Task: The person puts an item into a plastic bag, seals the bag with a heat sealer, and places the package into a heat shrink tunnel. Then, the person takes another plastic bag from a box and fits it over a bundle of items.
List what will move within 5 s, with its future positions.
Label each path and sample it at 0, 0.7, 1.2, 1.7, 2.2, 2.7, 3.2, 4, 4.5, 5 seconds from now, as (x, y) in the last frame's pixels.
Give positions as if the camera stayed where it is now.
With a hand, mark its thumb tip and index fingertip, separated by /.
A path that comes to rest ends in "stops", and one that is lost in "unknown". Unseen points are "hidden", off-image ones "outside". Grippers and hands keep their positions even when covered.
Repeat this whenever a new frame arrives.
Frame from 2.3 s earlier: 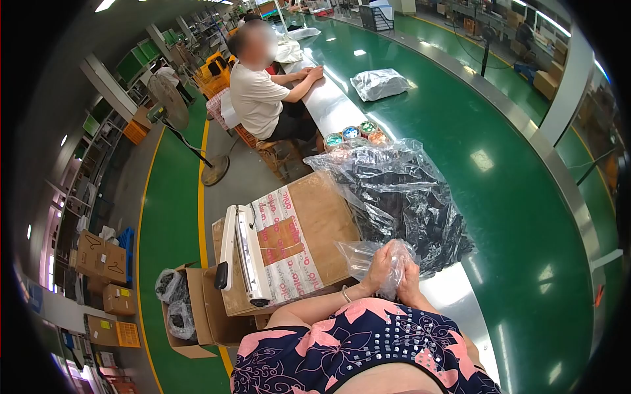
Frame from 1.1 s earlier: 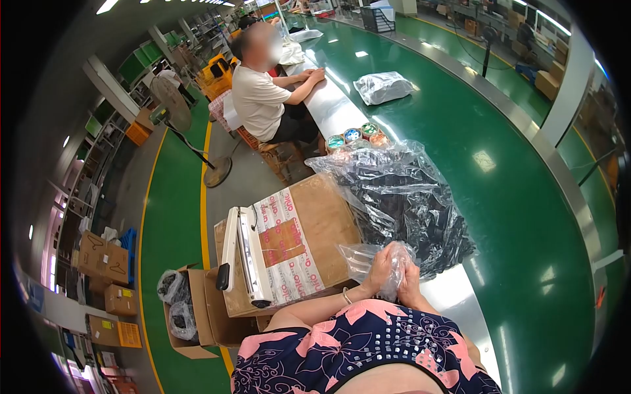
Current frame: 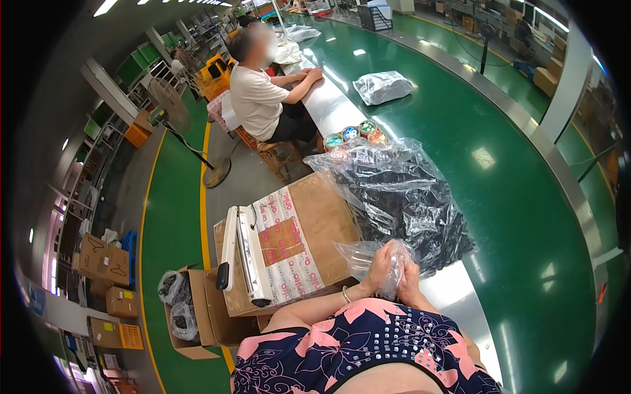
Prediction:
clear plastic bag: (378, 265) (384, 271) (403, 276) (414, 279) (413, 285) (426, 277) (427, 265) (431, 271) (436, 272) (460, 289)
wrapped bundle of gray items: (383, 88) (383, 88) (383, 88) (383, 88) (383, 88) (383, 88) (383, 88) (383, 88) (403, 95) (467, 166)
left hand: (396, 249)/(400, 251) (403, 256)/(405, 256) (420, 255)/(423, 252) (440, 265)/(447, 256) (438, 266)/(443, 261) (425, 250)/(428, 251) (415, 164)/(417, 163) (374, 109)/(369, 114) (406, 117)/(404, 120) (492, 198)/(490, 201)
right hand: (395, 263)/(391, 257) (402, 268)/(396, 262) (425, 270)/(423, 261) (437, 275)/(440, 263) (438, 280)/(432, 274) (453, 275)/(443, 269) (460, 263)/(454, 260) (457, 254)/(454, 254) (469, 244)/(466, 243) (499, 289)/(496, 286)

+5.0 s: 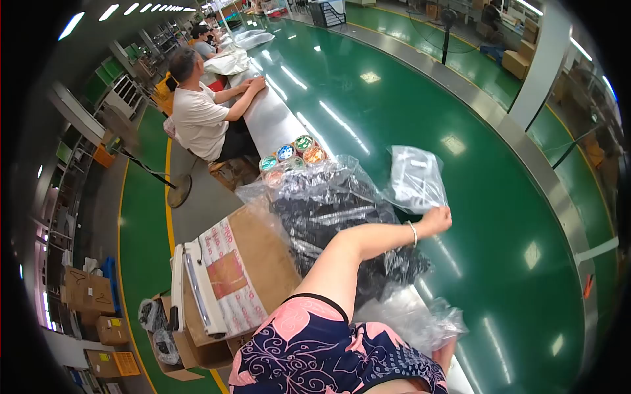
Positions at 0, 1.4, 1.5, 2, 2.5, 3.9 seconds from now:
clear plastic bag: (411, 317) (507, 283) (503, 289) (456, 299) (477, 271) (460, 305)
wrapped bundle of gray items: (417, 180) (419, 332) (419, 332) (419, 332) (419, 332) (411, 340)
left hand: (448, 215)/(446, 218) (461, 331)/(481, 314) (461, 334)/(486, 326) (444, 299)/(444, 293) (457, 274)/(454, 272) (444, 309)/(442, 298)
right hand: (456, 317)/(454, 313) (480, 328)/(487, 311) (476, 331)/(483, 320) (491, 325)/(492, 319) (499, 311)/(500, 307) (459, 341)/(453, 344)

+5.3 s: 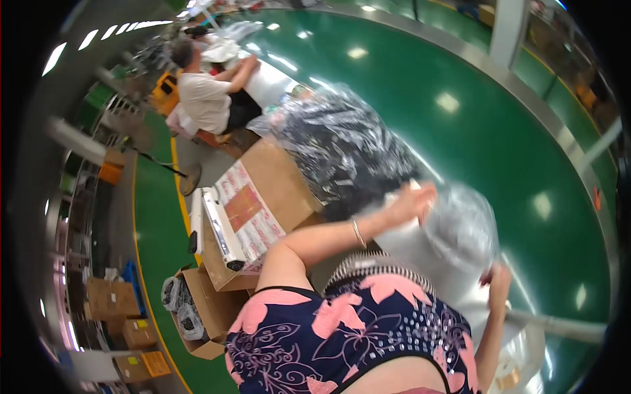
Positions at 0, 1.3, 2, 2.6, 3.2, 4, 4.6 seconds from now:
clear plastic bag: (449, 231) (460, 250) (457, 219) (444, 232) (441, 235) (434, 240) (287, 272)
wrapped bundle of gray items: (449, 241) (445, 267) (443, 244) (438, 247) (439, 243) (436, 246) (295, 279)
left hand: (433, 199)/(434, 201) (478, 258)/(487, 257) (469, 260)/(483, 263) (473, 253)/(475, 250) (429, 232)/(428, 209) (398, 237)/(401, 217) (259, 233)/(246, 224)
right hand: (495, 262)/(484, 278) (511, 258)/(506, 279) (512, 225)/(509, 232) (522, 213)/(510, 225) (515, 202)/(511, 226) (472, 222)/(484, 225) (348, 259)/(358, 261)

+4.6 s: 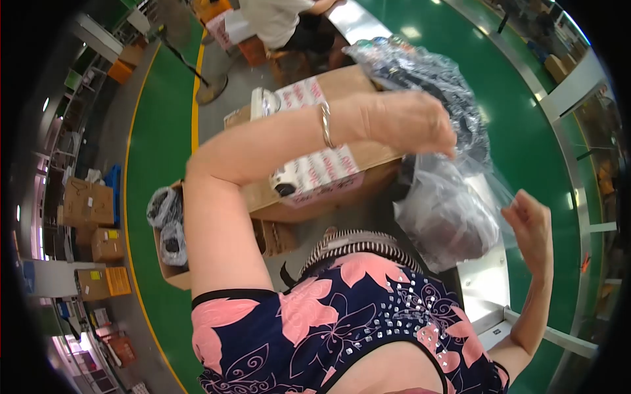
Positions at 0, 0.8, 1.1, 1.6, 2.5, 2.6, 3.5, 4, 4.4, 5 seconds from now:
clear plastic bag: (450, 209) (322, 111) (319, 120) (314, 125) (300, 124) (300, 125) (300, 128) (298, 127) (293, 125) (304, 126)
wrapped bundle of gray items: (450, 220) (335, 111) (327, 118) (323, 124) (320, 124) (320, 125) stops
white heat sealer with black handle: (271, 153) (271, 153) (271, 153) (271, 153) (271, 153) (271, 153) (271, 153) (266, 140) stops
left hand: (443, 156)/(431, 141) (274, 102)/(274, 103) (265, 100)/(267, 99) (270, 124)/(265, 117) (259, 108)/(263, 116) (259, 109)/(263, 117) (266, 141)/(268, 145) (267, 143)/(268, 146) (266, 144)/(266, 145) (262, 144)/(265, 146)
right hand: (506, 213)/(522, 216) (327, 136)/(330, 138) (293, 140)/(296, 142) (286, 163)/(276, 149) (269, 168)/(269, 167) (269, 173)/(268, 172) (238, 174)/(231, 166) (281, 155)/(287, 162) stops

